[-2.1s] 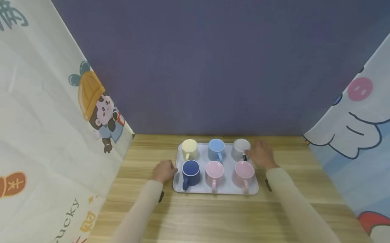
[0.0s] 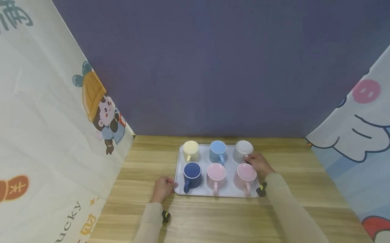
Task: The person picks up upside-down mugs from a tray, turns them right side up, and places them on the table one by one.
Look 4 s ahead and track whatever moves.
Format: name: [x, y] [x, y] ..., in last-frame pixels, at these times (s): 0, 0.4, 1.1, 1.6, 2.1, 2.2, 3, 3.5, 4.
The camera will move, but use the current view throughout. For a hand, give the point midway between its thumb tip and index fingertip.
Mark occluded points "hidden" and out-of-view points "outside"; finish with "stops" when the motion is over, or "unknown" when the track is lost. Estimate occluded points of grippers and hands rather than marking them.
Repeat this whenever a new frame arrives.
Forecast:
white mug with black handle: [243, 151] [244, 150] [248, 140] [248, 140] [244, 141] [243, 142] [228, 145] [222, 144] [193, 139]
left hand: [176, 187] [177, 186] [177, 186] [177, 184] [185, 168] [197, 167] [226, 160] [223, 159] [195, 155]
right hand: [248, 162] [250, 159] [256, 151] [257, 152] [251, 157] [250, 159] [238, 161] [238, 159] [268, 175]

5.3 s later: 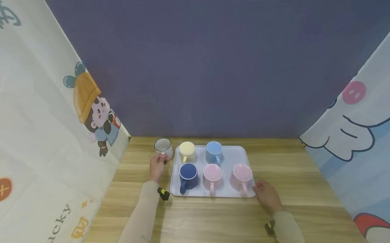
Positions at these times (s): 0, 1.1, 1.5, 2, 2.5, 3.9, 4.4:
pale yellow mug: [187, 152] [187, 152] [187, 152] [187, 151] [186, 151] [197, 142] [199, 145]
left hand: [166, 157] [164, 154] [182, 158] [187, 161] [185, 158] [186, 151] [190, 154]
right hand: [258, 189] [257, 190] [257, 190] [257, 190] [257, 190] [257, 189] [263, 182]

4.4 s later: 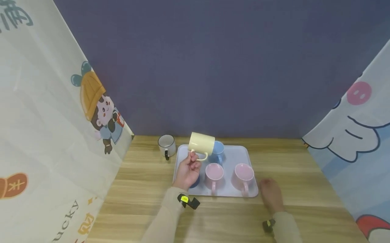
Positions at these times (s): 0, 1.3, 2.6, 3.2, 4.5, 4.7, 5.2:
pale yellow mug: [202, 144] [217, 150] [258, 142] [263, 148] stops
left hand: [192, 153] [209, 161] [173, 184] stops
right hand: [265, 182] [227, 165] [260, 158] [266, 157] stops

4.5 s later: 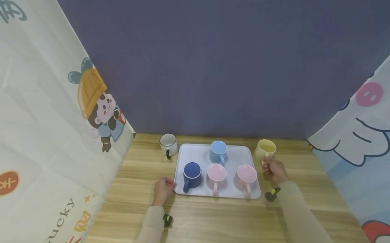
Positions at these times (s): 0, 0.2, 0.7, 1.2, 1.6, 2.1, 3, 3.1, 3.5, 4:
large pink mug: [246, 178] [246, 178] [246, 178] [246, 178] [246, 178] [245, 178] [246, 174] [246, 173] [247, 164] [248, 160]
right hand: [267, 160] [267, 160] [268, 158] [271, 161] [262, 179] [249, 192] [252, 184] [252, 183] [258, 176] [259, 173]

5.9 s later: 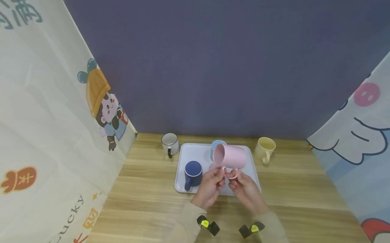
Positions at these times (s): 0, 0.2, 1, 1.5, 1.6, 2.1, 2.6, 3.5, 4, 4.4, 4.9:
large pink mug: [230, 157] [229, 157] [171, 149] [155, 156] stops
left hand: [228, 173] [227, 172] [172, 164] [156, 167] [156, 167] [158, 167] [158, 166] [165, 171] [192, 184] stops
right hand: [238, 174] [234, 176] [263, 189] stops

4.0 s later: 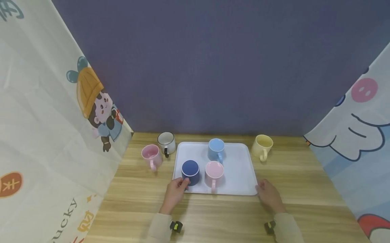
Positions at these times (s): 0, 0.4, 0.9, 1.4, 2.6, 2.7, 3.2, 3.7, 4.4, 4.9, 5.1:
dark blue mug: [191, 172] [191, 172] [190, 172] [188, 171] [191, 161] [192, 160] [198, 158] [208, 162] [211, 164] [227, 161] [240, 160]
left hand: [190, 184] [190, 183] [187, 182] [181, 183] [184, 174] [185, 174] [191, 172] [201, 177] [213, 181] [188, 180] [177, 182]
right hand: [261, 188] [261, 188] [261, 188] [260, 188] [261, 188] [261, 187] [230, 180] [221, 181] [219, 186] [235, 183] [247, 181]

